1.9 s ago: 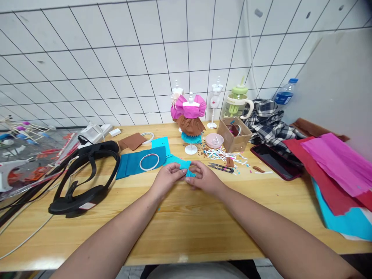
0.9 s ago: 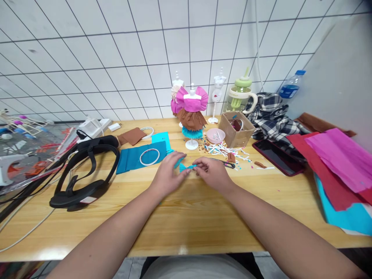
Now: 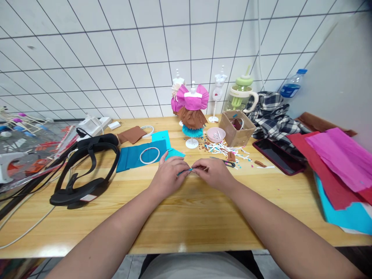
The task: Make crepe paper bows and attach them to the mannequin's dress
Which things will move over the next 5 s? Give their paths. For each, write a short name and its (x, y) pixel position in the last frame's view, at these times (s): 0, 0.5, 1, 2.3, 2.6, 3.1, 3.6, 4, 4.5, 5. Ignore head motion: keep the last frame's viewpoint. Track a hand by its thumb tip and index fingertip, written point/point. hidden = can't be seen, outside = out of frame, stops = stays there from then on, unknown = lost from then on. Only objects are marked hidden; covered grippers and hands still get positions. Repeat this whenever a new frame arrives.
turquoise crepe paper bow: (188, 170) (186, 165) (183, 160) (188, 164) (188, 164) (184, 164) (188, 165) stops
black thread snips: (227, 163) (217, 159) (192, 170) (192, 173) (191, 173) (196, 164) (199, 164) (207, 158) stops
left hand: (189, 172)/(193, 172) (190, 168)/(189, 169) (187, 163)/(188, 167) (190, 167)/(190, 170) (190, 167)/(190, 170) (186, 161)/(191, 159) (191, 165)/(189, 164) stops
right hand: (196, 168)/(194, 167) (216, 160)/(218, 159) (193, 166)/(194, 175) (188, 167)/(190, 175) (189, 167)/(191, 175) (189, 167)/(188, 165) (189, 168)/(191, 166) (194, 162)/(197, 162) (192, 165)/(194, 164) (192, 165)/(194, 164)

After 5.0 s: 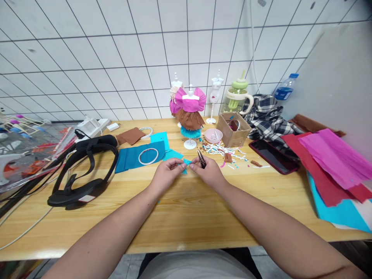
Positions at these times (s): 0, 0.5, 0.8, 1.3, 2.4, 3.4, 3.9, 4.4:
turquoise crepe paper bow: (186, 164) (186, 165) (183, 165) (186, 167) (183, 165) (184, 169) (185, 175) (186, 175)
black thread snips: (202, 160) (201, 160) (201, 160) (200, 160) (201, 158) (200, 163) (196, 167) (197, 166)
left hand: (189, 165)/(185, 165) (190, 168)/(187, 165) (186, 161)/(183, 162) (188, 164)/(184, 159) (188, 169)/(185, 158) (192, 173)/(187, 175) (192, 178)/(188, 181) (193, 179)/(187, 181)
right hand: (190, 165)/(192, 164) (189, 166)/(191, 166) (188, 166)/(191, 167) (189, 165)/(192, 166) (191, 162)/(192, 162) (192, 168)/(192, 165) (188, 173)/(189, 171) (188, 172)/(190, 172)

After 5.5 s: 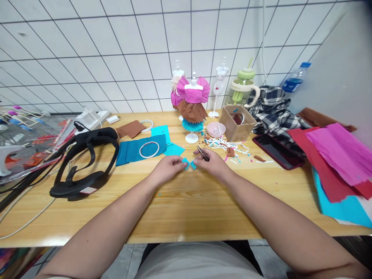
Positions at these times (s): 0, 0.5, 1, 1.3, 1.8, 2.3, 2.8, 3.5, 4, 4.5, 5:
turquoise crepe paper bow: (189, 164) (197, 163) stops
black thread snips: (203, 153) (202, 156) (211, 157) (209, 156) hidden hidden hidden hidden hidden hidden hidden
thin white tape roll: (149, 150) (149, 149) (152, 136) (189, 150) (187, 151) (184, 153) (186, 156) (144, 143) (150, 149) stops
small white strip of tape: hidden hidden hidden hidden hidden hidden hidden (201, 154) (192, 161) (190, 157) (192, 157)
left hand: (191, 164)/(187, 168) (145, 158)/(147, 155) (156, 145)/(156, 143) (186, 163)/(187, 161) (187, 167)/(194, 163) (188, 167)/(193, 164) (184, 162)/(187, 165) (154, 148)/(154, 149) (191, 161)/(192, 166) (190, 161)/(194, 161) (191, 164)/(197, 159)
right hand: (194, 163)/(194, 155) (200, 161)/(199, 154) (210, 159)/(211, 155) (196, 158)/(197, 144) (192, 163)/(193, 153) (193, 161)/(196, 153) (191, 162)/(191, 164) (200, 153)/(200, 156) (194, 161)/(195, 163) (199, 156)/(197, 154) (196, 160)/(193, 159)

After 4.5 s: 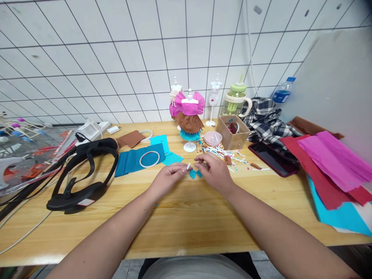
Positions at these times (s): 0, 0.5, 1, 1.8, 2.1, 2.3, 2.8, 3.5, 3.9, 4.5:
left hand: (189, 170)/(193, 170) (190, 173)/(195, 168) (190, 173)/(195, 169) (185, 171)/(190, 172) (184, 172)/(191, 172) (186, 171)/(191, 173) (185, 174)/(190, 177) (184, 173)/(190, 173) stops
right hand: (197, 165)/(195, 163) (194, 169)/(192, 169) (193, 171)/(190, 169) (190, 173)/(185, 172) (189, 173)/(185, 172) (190, 173)/(186, 171) (191, 173)/(190, 174) (190, 173)/(187, 172) (190, 172)/(188, 171) (191, 173)/(190, 173)

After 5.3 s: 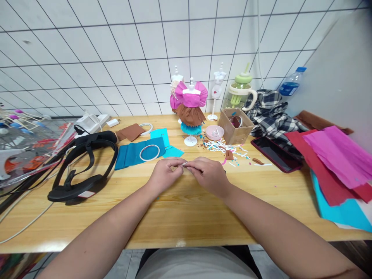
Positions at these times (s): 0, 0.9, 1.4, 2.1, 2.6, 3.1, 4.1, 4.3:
small white strip of tape: (184, 164) (186, 167) (188, 166) (213, 145) (218, 134) stops
right hand: (189, 167)/(184, 167) (189, 169)/(188, 168) (190, 167)/(191, 168) (214, 145)/(217, 144) (225, 141)/(221, 138) (193, 162)/(191, 159) (193, 164)/(192, 166) (201, 160)/(195, 150)

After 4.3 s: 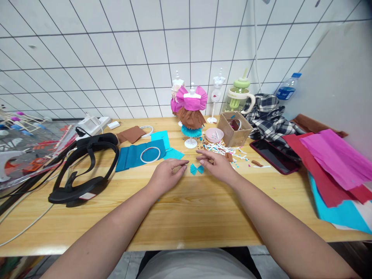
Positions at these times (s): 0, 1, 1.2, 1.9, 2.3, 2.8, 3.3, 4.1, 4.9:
turquoise crepe paper bow: (197, 169) (190, 170) stops
left hand: (187, 167)/(190, 163) (189, 171)/(187, 173) (190, 171)/(188, 173) (194, 176)/(190, 178) (191, 170)/(187, 175) (190, 170)/(188, 175) (190, 169)/(188, 172) stops
right hand: (201, 162)/(196, 152) (195, 169)/(195, 150) (196, 171)/(194, 153) (197, 168)/(192, 153) (196, 164)/(194, 159) (192, 169)/(190, 171) (191, 170)/(189, 170) (192, 170)/(190, 169) (196, 164)/(192, 165)

